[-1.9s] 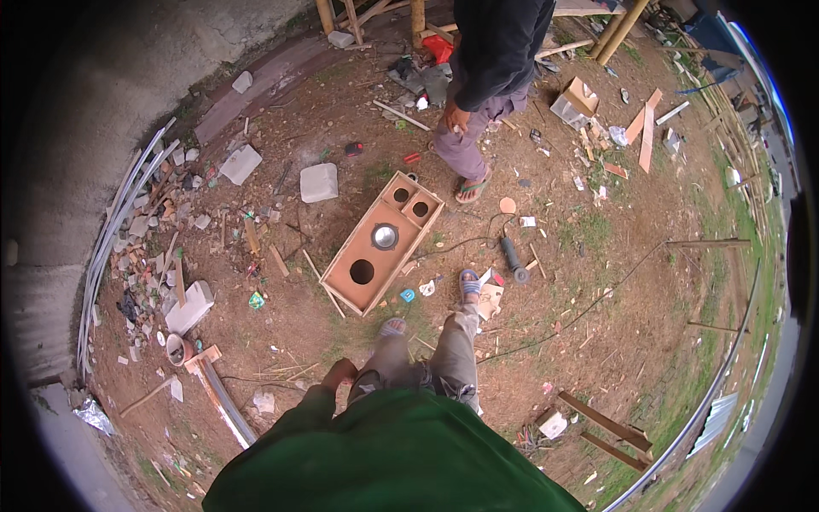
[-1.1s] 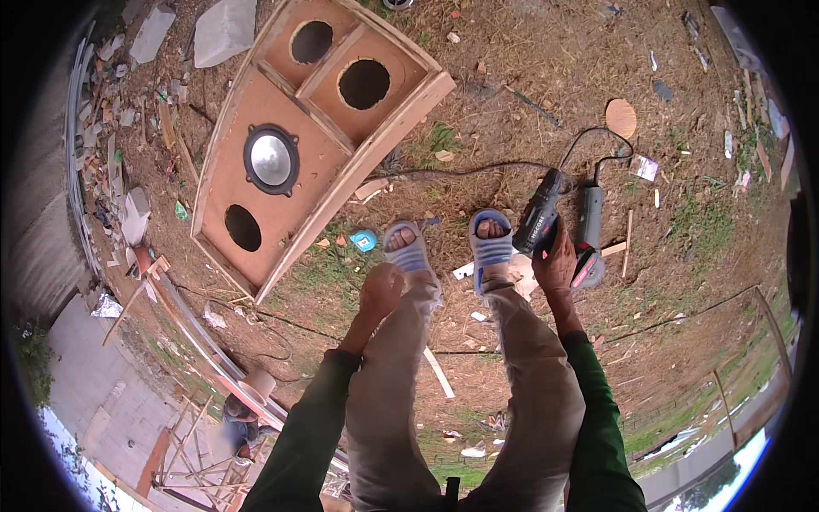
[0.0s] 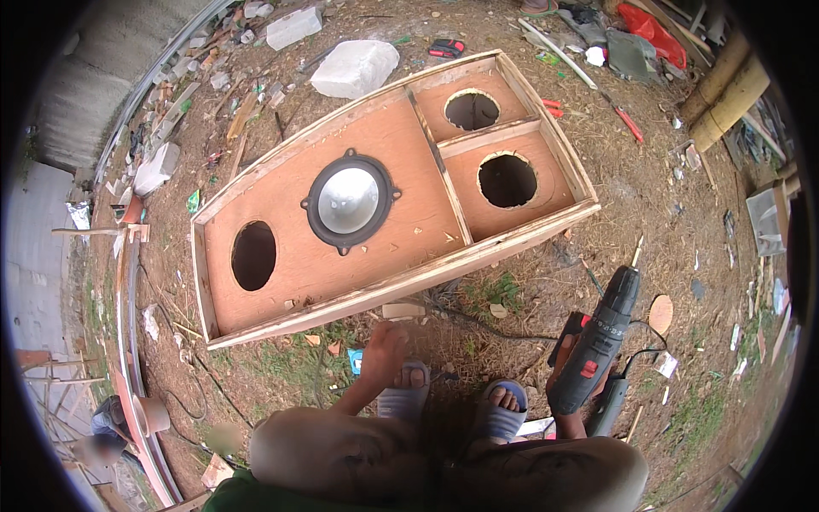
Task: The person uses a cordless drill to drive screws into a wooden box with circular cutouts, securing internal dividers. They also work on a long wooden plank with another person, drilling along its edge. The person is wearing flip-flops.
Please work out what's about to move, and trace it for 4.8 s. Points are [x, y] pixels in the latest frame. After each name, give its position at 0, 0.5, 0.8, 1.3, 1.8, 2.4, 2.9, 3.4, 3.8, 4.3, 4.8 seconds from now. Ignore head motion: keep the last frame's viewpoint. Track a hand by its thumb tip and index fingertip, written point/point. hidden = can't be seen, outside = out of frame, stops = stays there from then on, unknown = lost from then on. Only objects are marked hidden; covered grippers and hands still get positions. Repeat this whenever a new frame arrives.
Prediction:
black and red cordless drill: [594, 346] [510, 403] [485, 399] [485, 396] [465, 396] [494, 408] [508, 392] [508, 387] [506, 383] [521, 391] [519, 388]
small metal screw: hidden hidden [400, 304] [414, 309] [392, 287] [440, 303] [469, 270] [469, 273] [469, 269] [482, 287] [476, 289]
left hand: [406, 341]/[406, 334] [391, 321]/[411, 308] [376, 293]/[397, 295] [391, 298]/[414, 301] [388, 306]/[411, 304] [442, 350]/[461, 336] [443, 238]/[471, 220] [443, 242]/[467, 229] [440, 238]/[464, 226] [458, 187]/[425, 224] [450, 189]/[428, 226]
right hand: [571, 342]/[588, 337] [494, 399]/[500, 380] [508, 389]/[473, 372] [482, 401]/[485, 369] [487, 391]/[489, 366] [491, 402]/[500, 376] [513, 389]/[507, 370] [505, 395]/[512, 367] [507, 387]/[508, 363] [510, 395]/[520, 367] [510, 393]/[519, 364]

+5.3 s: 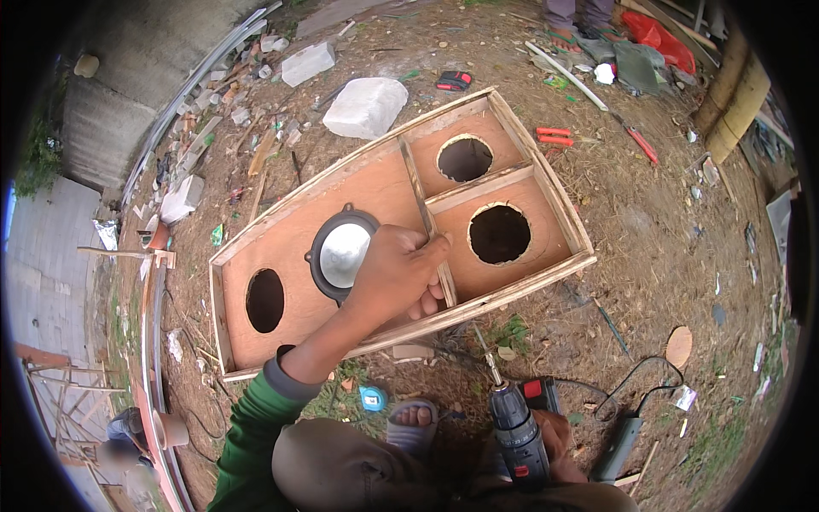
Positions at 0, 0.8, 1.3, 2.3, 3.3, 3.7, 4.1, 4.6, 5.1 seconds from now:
black and red cordless drill: [520, 433] [516, 431] [507, 435] [518, 433] [517, 432] [541, 419] [588, 419] [561, 421] [535, 424]
small metal screw: [480, 337] [478, 337] [459, 340] [478, 339] [484, 333] hidden hidden hidden hidden
left hand: [446, 239]/[432, 281] [450, 242]/[432, 285] [443, 243]/[429, 285] [449, 244]/[435, 281] [457, 239]/[443, 272] [460, 240]/[444, 274] [457, 235]/[439, 268] [507, 315]/[505, 303] [497, 341]/[498, 339]
right hand: [510, 437]/[521, 410] [510, 434]/[518, 407] [505, 437]/[512, 408] [513, 433]/[520, 411] [531, 425]/[513, 419] [539, 415]/[534, 413] [562, 414]/[572, 412] [538, 432]/[554, 419] [522, 441]/[538, 418]

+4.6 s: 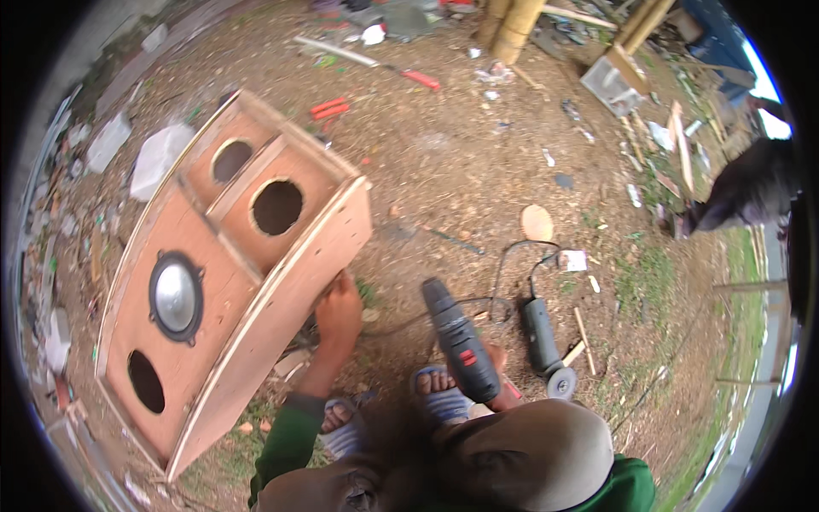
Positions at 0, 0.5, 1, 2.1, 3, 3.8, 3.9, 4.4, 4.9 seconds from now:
black and red cordless drill: [461, 343] [438, 359] [422, 393] [415, 391] [413, 383] [410, 380] stops
small metal screw: hidden hidden hidden [319, 335] [324, 331] [322, 316] [322, 312] stops
left hand: [351, 283]/[344, 274] [355, 310]/[355, 308] [321, 344]/[328, 335] [318, 352]/[336, 337] [243, 247]/[234, 287] [245, 241]/[233, 279] [245, 241]/[234, 279] [246, 238]/[235, 275] [248, 237]/[236, 270]
right hand: [447, 365]/[453, 346] [438, 381]/[436, 353] [429, 407]/[418, 378] [419, 389]/[409, 363] [415, 383]/[401, 356] stops

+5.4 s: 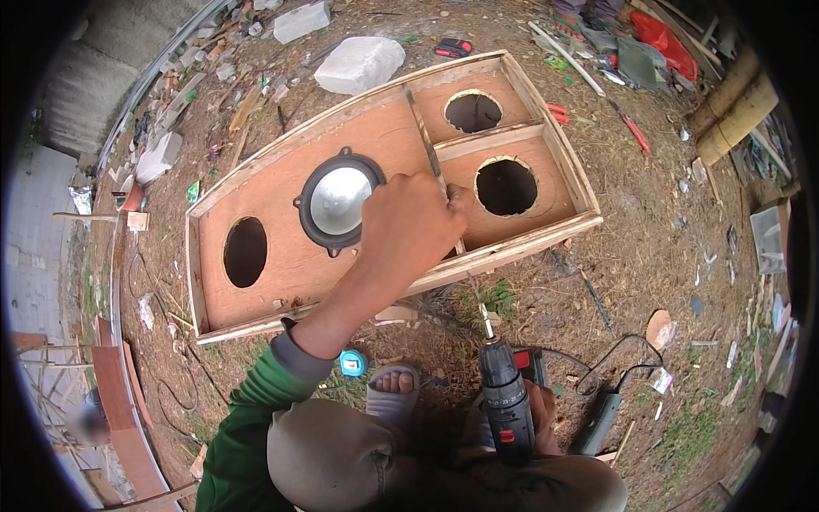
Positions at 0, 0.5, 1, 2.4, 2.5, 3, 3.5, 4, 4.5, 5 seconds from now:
small metal screw: [477, 289] [473, 288] [474, 288] [477, 288] [476, 287] [475, 279] [474, 277] [471, 276] stops
right hand: [492, 402]/[509, 380] [494, 403]/[509, 383] [494, 405]/[507, 383] [491, 409]/[504, 386] [490, 412]/[503, 387] [493, 405]/[507, 381] [495, 400]/[512, 379] [506, 402]/[522, 379] [508, 400]/[522, 378] [522, 393]/[531, 374]

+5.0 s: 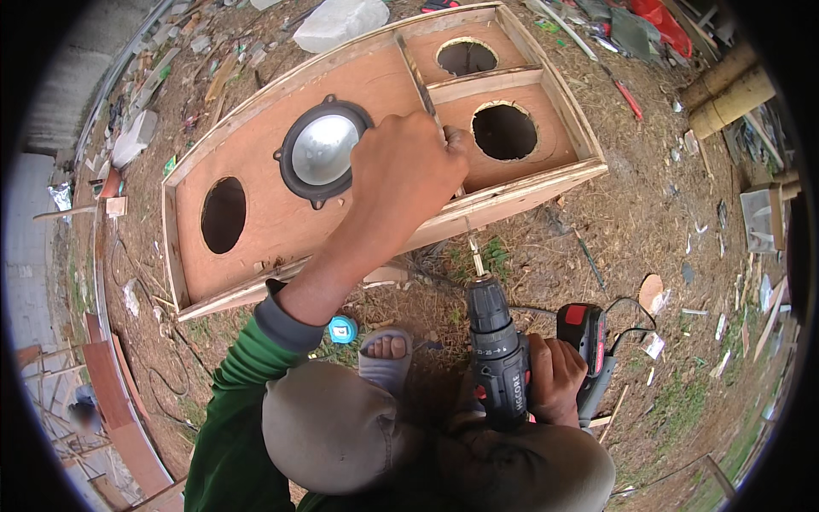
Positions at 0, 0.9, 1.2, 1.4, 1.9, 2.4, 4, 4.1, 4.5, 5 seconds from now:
black and red cordless drill: [500, 353] [500, 352] [499, 351] [498, 350] [505, 342] [499, 343] [480, 347] [478, 362] [479, 367] [534, 346]
left hand: [454, 136]/[422, 159] [455, 135]/[423, 159] [454, 133]/[421, 158] [453, 134]/[422, 160] [448, 138]/[416, 166] [419, 123]/[409, 164] unknown
right hand: [523, 354]/[532, 334] [519, 354]/[532, 331] [522, 350]/[532, 330] [524, 349]/[533, 328] [547, 340]/[548, 314] [510, 353]/[522, 328] [493, 374]/[503, 355] [492, 374]/[502, 355] [490, 376]/[503, 356] [485, 373]/[495, 349]

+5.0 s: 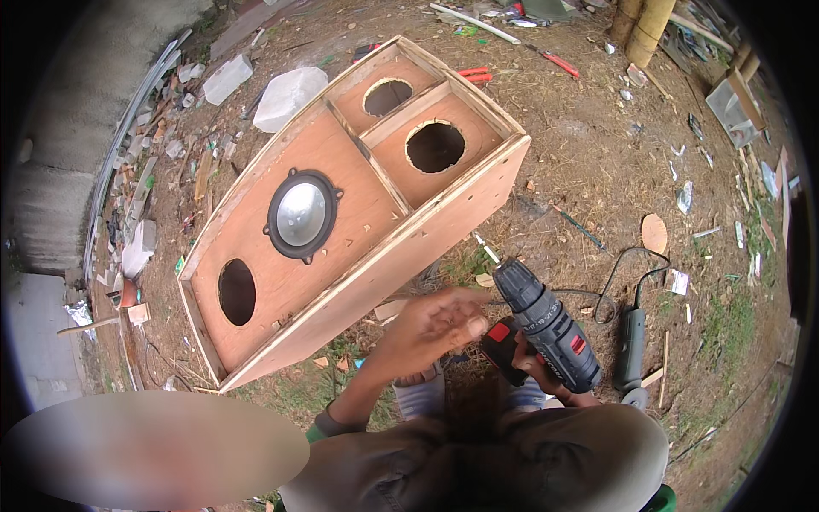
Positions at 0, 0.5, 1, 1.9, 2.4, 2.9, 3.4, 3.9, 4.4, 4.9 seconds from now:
black and red cordless drill: [546, 325] [522, 333] [509, 329] [504, 329] [517, 327] [519, 329] [520, 330] [519, 333] [519, 335] [535, 348]
small metal screw: hidden hidden [436, 234] [434, 226] [441, 225] [442, 225] [441, 226] [443, 227] [441, 228] [471, 263]
left hand: [480, 324]/[486, 307] [496, 340]/[506, 296] [476, 335]/[494, 288] [468, 336]/[508, 285] [443, 355]/[458, 341] [401, 248]/[385, 229] [403, 249]/[383, 233] [403, 247]/[382, 234] [404, 248]/[391, 223] [424, 272]/[431, 257]
right hand: [507, 366]/[511, 341] [499, 361]/[505, 333] [501, 349]/[504, 326] [521, 335]/[519, 303] [498, 346]/[503, 339] [499, 347]/[502, 347] [497, 351]/[498, 344] [497, 347]/[499, 346] [498, 351]/[503, 349] [512, 362]/[521, 356]

